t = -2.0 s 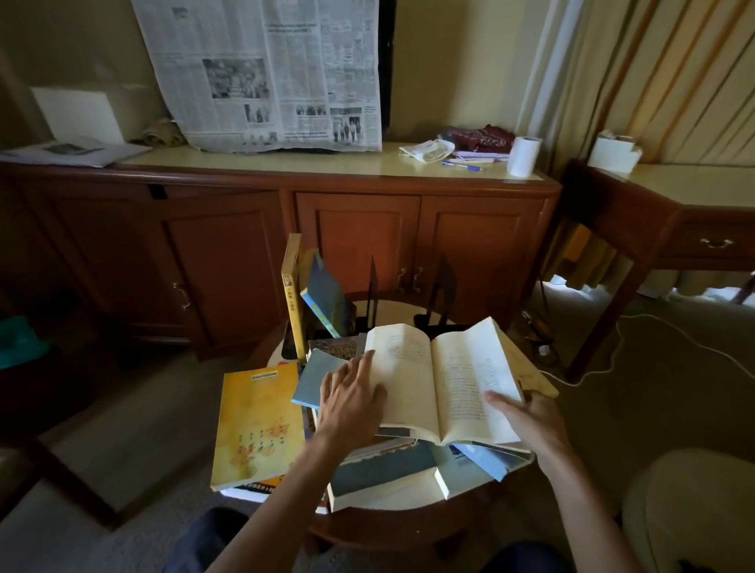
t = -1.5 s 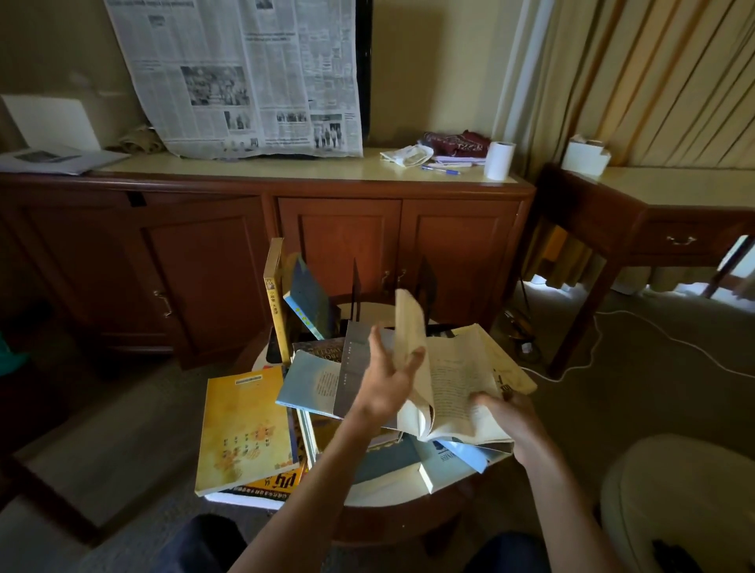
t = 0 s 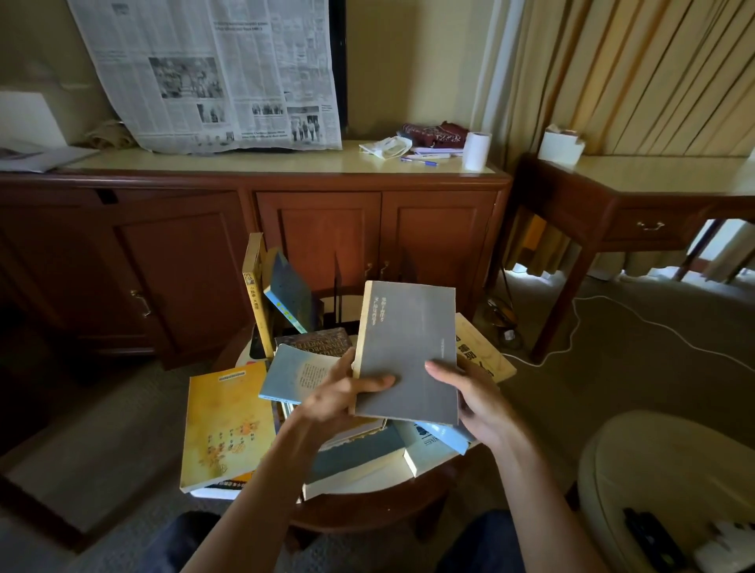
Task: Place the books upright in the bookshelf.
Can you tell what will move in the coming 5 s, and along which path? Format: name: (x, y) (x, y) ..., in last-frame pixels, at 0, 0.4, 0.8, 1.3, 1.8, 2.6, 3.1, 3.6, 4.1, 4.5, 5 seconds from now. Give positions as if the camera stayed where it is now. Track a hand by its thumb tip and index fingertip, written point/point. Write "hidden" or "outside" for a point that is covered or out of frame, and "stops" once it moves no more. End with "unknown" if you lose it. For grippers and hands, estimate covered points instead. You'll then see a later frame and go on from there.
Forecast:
gray paperback book: (407, 352) (375, 371) (341, 387) (321, 413) (265, 356) (215, 246) (223, 185) (276, 228) (266, 244) (251, 248) (248, 240)
thin blue book: (289, 294) (289, 294) (289, 294) (289, 294) (289, 294) (289, 294) (289, 294) (289, 294) (272, 290) (266, 293) (266, 300)
left hand: (394, 386)/(389, 358) (383, 371)/(395, 370) (350, 348)/(367, 359) (352, 359)/(375, 366) (314, 332)/(325, 327) (297, 275)/(296, 264) (299, 211)/(298, 235) (302, 259)/(291, 254) (291, 257)/(289, 257) (283, 266)/(281, 264) (289, 275)/(285, 278)
right hand: (426, 370)/(428, 358) (406, 360)/(391, 357) (405, 334)/(387, 336) (396, 323)/(380, 334) (356, 362)/(357, 347) (279, 339)/(308, 277) (302, 294)/(306, 238) (301, 314)/(310, 297) (274, 315)/(294, 277) (266, 312)/(276, 299) (262, 314)/(272, 292)

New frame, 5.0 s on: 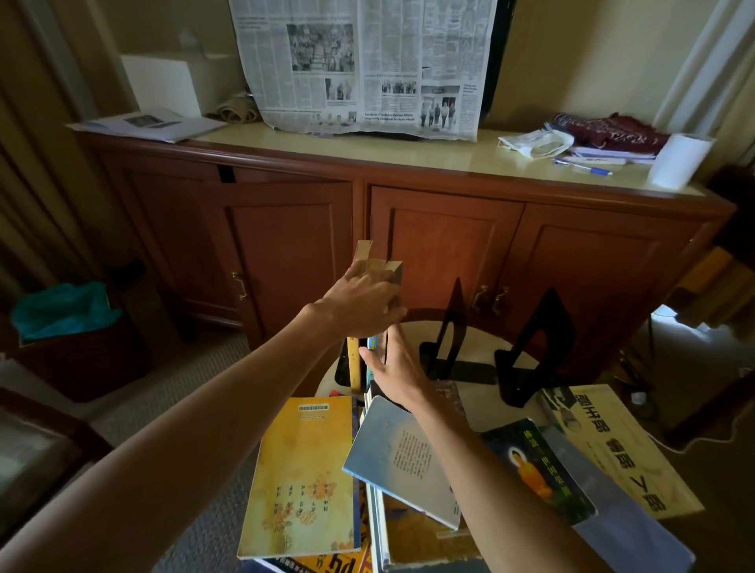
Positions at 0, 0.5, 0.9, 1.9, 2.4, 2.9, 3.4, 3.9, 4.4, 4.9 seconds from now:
gray paperback book: (388, 307) (391, 355) (367, 362) stops
thin blue book: (372, 340) (361, 360) stops
yellow paperback with blue spine: (304, 475) (304, 475) (304, 475) (299, 449) (407, 421) (411, 424) (404, 428) (450, 327) (451, 374) (437, 301)
left hand: (403, 307)/(395, 306) (392, 320)/(395, 300) (386, 324)/(395, 309) (370, 314)/(366, 316) (360, 311)/(370, 297) (371, 310)/(383, 303) (376, 306)/(387, 302) (368, 314)/(378, 313) (378, 306)/(392, 302) (378, 326)/(392, 298)
right hand: (361, 348)/(376, 319) (419, 381)/(421, 355) (382, 507)/(374, 487) (300, 515)/(303, 455) (506, 443)/(492, 401) (422, 498)/(414, 461) (412, 527)/(428, 469) (497, 296)/(497, 305) (461, 379)/(467, 365) (429, 293)/(432, 306)

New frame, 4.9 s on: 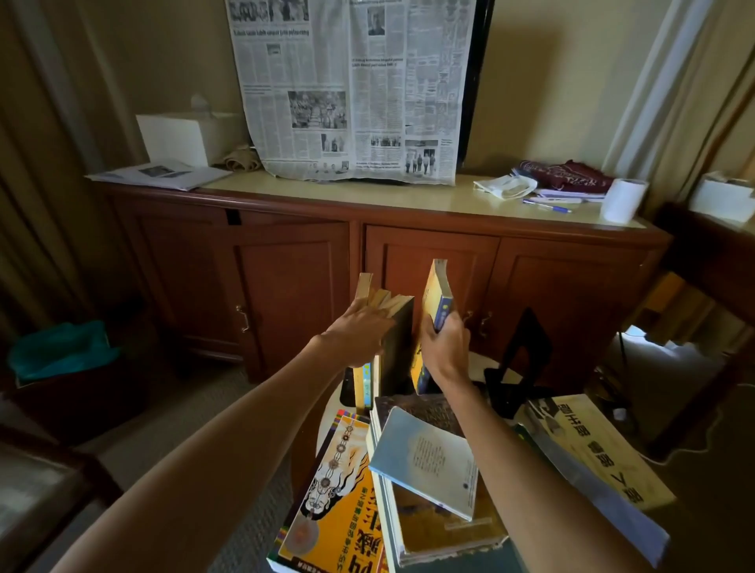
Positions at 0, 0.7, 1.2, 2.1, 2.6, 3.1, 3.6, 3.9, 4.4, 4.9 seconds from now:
yellow paperback with blue spine: (433, 321) (390, 338) (392, 350) (396, 357) stops
small pale blue and white book: (425, 461) (425, 461) (425, 461) (425, 461) (423, 444) (499, 425) (521, 439) (515, 431) stops
small dark green Buddha book: (527, 476) (527, 476) (527, 476) (526, 480) (533, 480) (592, 480) (600, 487) stops
thick brown illustrated book: (436, 496) (436, 496) (436, 496) (436, 496) (436, 496) (436, 496) (436, 496) (436, 486) (441, 517) (453, 484)
left hand: (383, 346)/(394, 322) (379, 355)/(399, 295) (393, 356)/(386, 323) (379, 349)/(380, 325) (385, 350)/(381, 328) (385, 351)/(385, 325) (386, 351)/(387, 323) (388, 350)/(388, 323) (389, 354)/(390, 322) (371, 357)/(388, 323)
right hand: (426, 314)/(429, 325) (380, 373)/(380, 340) (387, 384)/(392, 355) (517, 531)/(529, 467) (430, 484)/(439, 447) (515, 464)/(514, 454) (483, 473)/(491, 434) outside/(444, 474) outside/(442, 525) (457, 512)/(476, 479)

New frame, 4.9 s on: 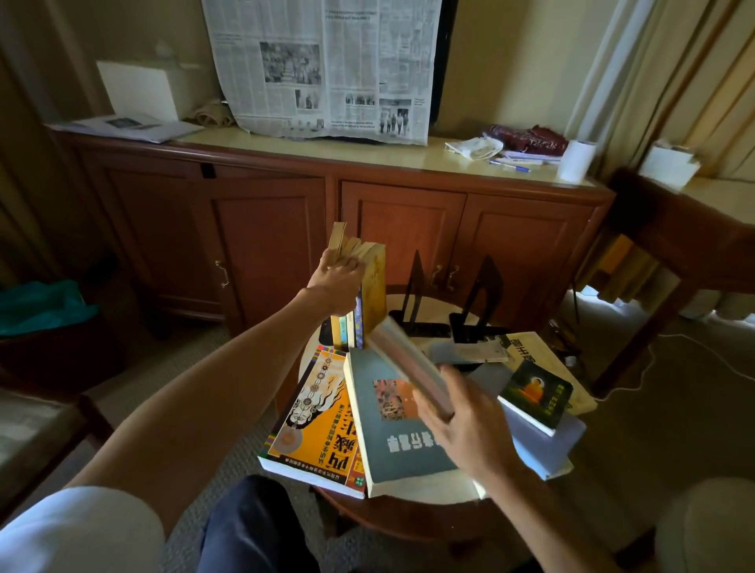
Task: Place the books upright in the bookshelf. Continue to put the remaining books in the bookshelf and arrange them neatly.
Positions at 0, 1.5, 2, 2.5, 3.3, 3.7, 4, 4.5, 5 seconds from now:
thick brown illustrated book: (410, 366) (377, 288) stops
orange book with black spine: (319, 419) (319, 419) (319, 419) (319, 419) (308, 405) (299, 350) (396, 341) (439, 364) (457, 360)
thick teal book with orange panel: (407, 419) (407, 419) (410, 414) (404, 421) (399, 406) (397, 412) stops
left hand: (346, 294)/(361, 265) (359, 288)/(363, 259) (390, 423)/(362, 415) (380, 423)/(359, 421) (289, 383)/(261, 405) (300, 298)/(266, 305) (413, 263)/(385, 301) (407, 305)/(404, 312) (399, 369)/(388, 361)
right hand: (416, 398)/(432, 375) (378, 255)/(382, 270) (401, 383)/(407, 359) (400, 493)/(400, 417) (381, 478)/(389, 413) (337, 442)/(373, 364) (391, 404)/(407, 377) (428, 393)/(436, 402) (464, 379)/(463, 347)

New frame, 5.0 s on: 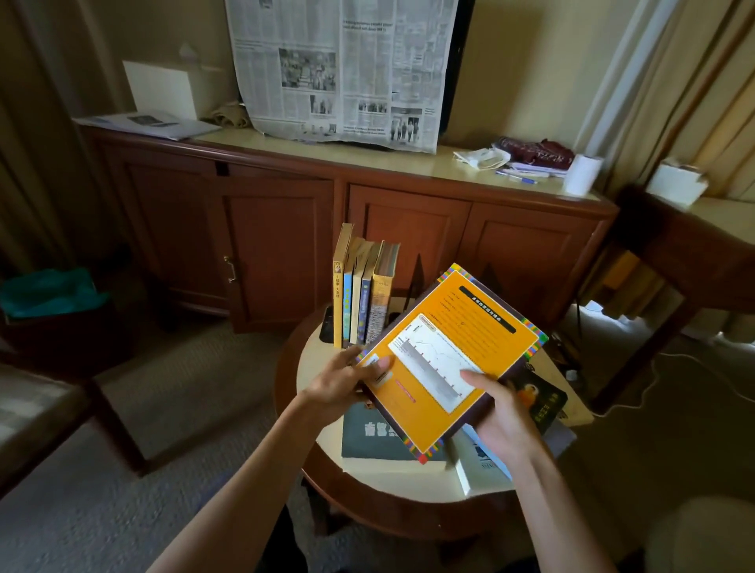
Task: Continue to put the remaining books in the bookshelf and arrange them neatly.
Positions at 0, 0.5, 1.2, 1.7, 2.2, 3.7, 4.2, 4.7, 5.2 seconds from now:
orange book with black spine: (451, 359) (473, 361) (515, 256) (443, 277) (419, 281) stops
thick teal book with orange panel: (383, 425) (383, 425) (383, 425) (383, 425) (383, 425) (376, 416) (359, 416) (352, 384) (394, 370)
left hand: (394, 365)/(384, 358) (418, 399)/(399, 379) (394, 385)/(383, 358) (391, 391)/(379, 362) (391, 392)/(378, 362) (372, 401)/(334, 368) (325, 425)/(280, 429) (326, 355)/(315, 366) (378, 296)/(361, 296)
right hand: (456, 377)/(457, 348) (482, 371)/(474, 357) (509, 279)/(520, 273) (438, 284)/(444, 287) (409, 288)/(410, 292) (387, 482)/(392, 414) (357, 478)/(373, 430) (366, 397)/(374, 404) (410, 365)/(418, 348)

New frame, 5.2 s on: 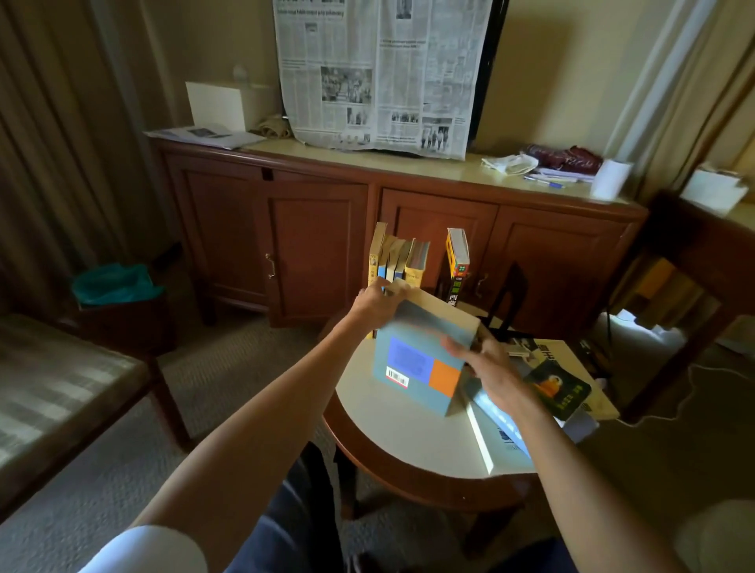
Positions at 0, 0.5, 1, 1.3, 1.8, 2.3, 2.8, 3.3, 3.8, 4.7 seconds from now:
thick teal book with orange panel: (425, 351) (429, 354) (542, 264) (567, 229) (489, 275) (470, 279) (469, 276) (463, 280) (467, 281) (469, 285)
left hand: (412, 283)/(395, 285) (413, 282)/(414, 285) (420, 347)/(407, 353) (416, 391)/(406, 366) (414, 392)/(406, 362) (413, 392)/(406, 362) (414, 391)/(405, 360) (414, 390)/(405, 361) (414, 393)/(404, 363) (503, 430)/(466, 379)
right hand: (440, 344)/(447, 331) (433, 375)/(436, 363) (536, 294)/(566, 283) (550, 249)/(571, 243) (474, 280)/(483, 284) (457, 279)/(465, 285) (454, 280)/(462, 281) (448, 281)/(453, 287) (453, 290)/(470, 280) (524, 389)/(541, 369)

